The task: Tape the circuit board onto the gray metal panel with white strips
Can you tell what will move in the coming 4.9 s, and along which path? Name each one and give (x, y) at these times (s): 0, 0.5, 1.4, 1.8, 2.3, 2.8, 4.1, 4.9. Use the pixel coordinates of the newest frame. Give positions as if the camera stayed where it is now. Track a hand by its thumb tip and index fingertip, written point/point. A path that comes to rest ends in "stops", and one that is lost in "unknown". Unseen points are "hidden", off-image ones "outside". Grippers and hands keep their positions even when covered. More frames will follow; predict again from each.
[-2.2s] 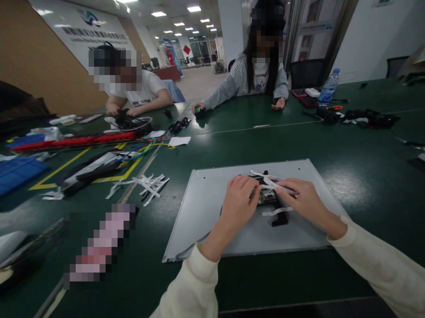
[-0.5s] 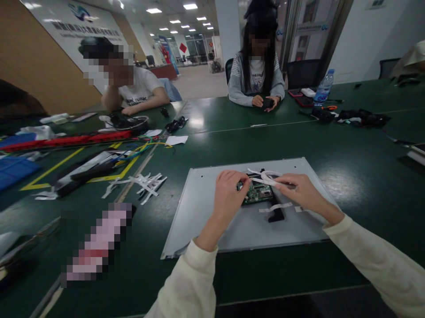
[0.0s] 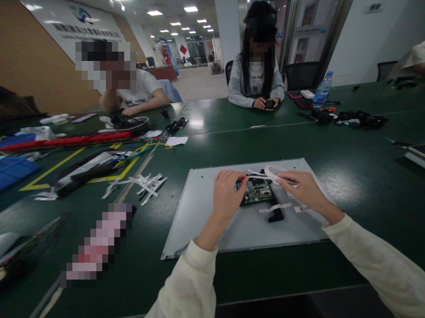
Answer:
white tape roll: (279, 175) (279, 175) (308, 169) (292, 177) (286, 178) (287, 168) (274, 176) (273, 174)
white tape strip: (256, 177) (254, 176) (260, 175) (259, 176) (256, 176) (262, 157) hidden hidden
left hand: (245, 178)/(247, 181) (242, 177)/(243, 179) (245, 183)/(249, 183) (242, 179)/(244, 181) (240, 178)/(241, 181) (240, 179)/(241, 169) (265, 191)/(261, 187) (265, 192)/(266, 190)
right hand: (279, 182)/(274, 177) (278, 185)/(273, 184) (286, 174)/(283, 167) (279, 179)/(278, 174) (281, 180)/(274, 171) (281, 182)/(275, 170) (271, 191)/(267, 179) (271, 191)/(266, 180)

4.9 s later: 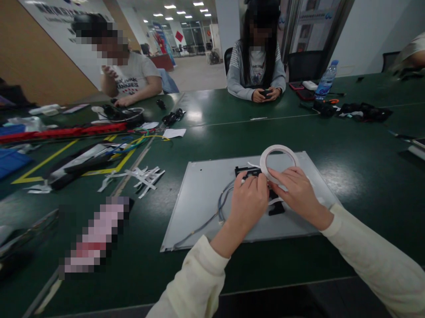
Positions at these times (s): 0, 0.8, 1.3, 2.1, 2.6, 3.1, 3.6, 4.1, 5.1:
white tape roll: (278, 164) (276, 171) (275, 171) (318, 146) (325, 121) stops
white tape strip: hidden hidden hidden (239, 180) (237, 178) (240, 164) (248, 181) (238, 187) (248, 202)
gray cable bundle: (221, 201) (221, 201) (221, 201) hidden hidden hidden hidden hidden (210, 206)
left hand: (266, 185)/(266, 183) (267, 188)/(266, 195) (263, 180)/(267, 190) (245, 172)/(250, 176) (244, 170)/(248, 174) (246, 168)/(248, 162) (245, 168)/(244, 158) (232, 180)/(232, 168) (217, 208)/(220, 191)
right hand: (271, 184)/(266, 172) (273, 186)/(263, 175) (278, 182)/(270, 168) (315, 153)/(317, 146) (312, 148)/(312, 140) unknown

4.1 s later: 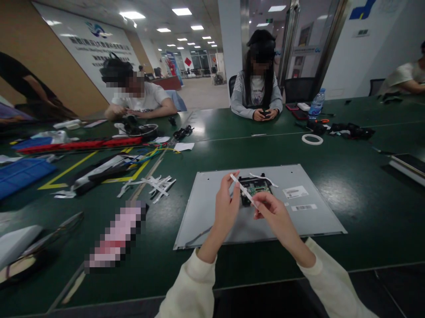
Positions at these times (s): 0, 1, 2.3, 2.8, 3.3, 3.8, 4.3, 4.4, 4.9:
white tape strip: (244, 190) (252, 202) (232, 220) (227, 203) (231, 208) (228, 195) (227, 193) (231, 189) (233, 187)
left hand: (239, 184)/(239, 175) (225, 210)/(228, 196) (225, 202)/(223, 200) (227, 197)/(222, 190) (229, 196)/(226, 190) (226, 189)/(226, 186) (224, 190)/(227, 183) (223, 190)/(224, 180) (226, 211)/(233, 202)
right hand: (254, 203)/(253, 202) (258, 216)/(253, 212) (244, 235)/(241, 231) (248, 236)/(242, 233) (242, 231)/(234, 214) (239, 208)/(233, 208) (239, 209)/(229, 206) (242, 203)/(233, 200) (243, 195)/(235, 190)

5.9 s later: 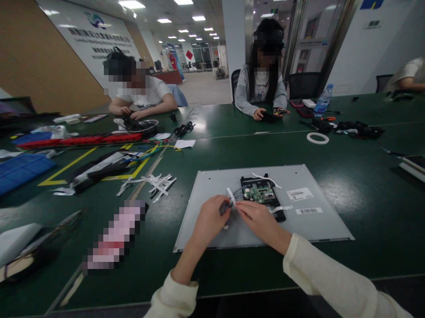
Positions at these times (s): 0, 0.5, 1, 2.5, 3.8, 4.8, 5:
gray metal panel: (258, 205) (258, 205) (258, 205) (258, 205) (258, 205) (284, 196) (306, 193)
green circuit board in black frame: (259, 192) (259, 192) (259, 192) (259, 192) (259, 192) (278, 184) (300, 179)
white tape strip: (231, 196) (231, 199) (231, 201) (234, 208) (231, 202) (251, 185) (272, 174)
gray cable bundle: (225, 206) (225, 201) (234, 197) (237, 197) (229, 205) (243, 190) (264, 177)
left hand: (228, 209)/(231, 204) (225, 200)/(231, 192) (228, 203)/(233, 195) (231, 208)/(235, 193) (232, 210)/(226, 188) (221, 197)/(211, 181) (221, 198)/(211, 181)
right hand: (240, 212)/(232, 208) (239, 214)/(231, 211) (237, 218)/(232, 218) (237, 253)/(232, 219) (243, 252)/(234, 227) (256, 217)/(249, 197) (270, 200)/(267, 183)

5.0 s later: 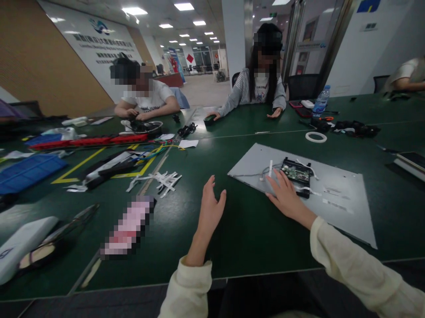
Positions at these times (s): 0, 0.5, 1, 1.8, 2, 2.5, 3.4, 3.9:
gray metal panel: (302, 186) (345, 184) (349, 183) (347, 183) stops
green circuit board in black frame: (296, 173) (339, 173) (343, 173) (343, 173) (342, 172) stops
white tape strip: (271, 169) (309, 162) (317, 159) stops
gray cable bundle: (263, 172) (299, 163) (306, 159) stops
left hand: (224, 191)/(214, 175) (226, 192)/(218, 176) (227, 192)/(218, 175) (230, 195)/(225, 179) (232, 197)/(233, 187) (233, 199)/(236, 193) stops
right hand: (269, 193)/(266, 178) (297, 177)/(299, 167) (302, 171)/(303, 164) (300, 168)/(302, 161) (301, 167)/(304, 161) (311, 178)/(319, 168) (326, 174)/(338, 165) unknown

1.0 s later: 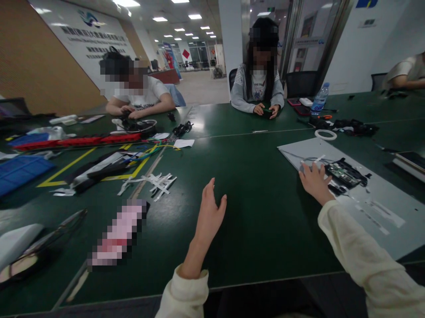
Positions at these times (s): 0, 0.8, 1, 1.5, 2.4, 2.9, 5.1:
left hand: (225, 196)/(215, 179) (228, 199)/(223, 182) (230, 201)/(232, 191) (231, 203)/(235, 196) (232, 202)/(235, 197) (232, 204)/(237, 198) (234, 205)/(238, 199)
right hand: (302, 172)/(304, 164) (301, 169)/(303, 162) (302, 168)/(304, 162) (312, 179)/(320, 168) (327, 176)/(339, 166) unknown

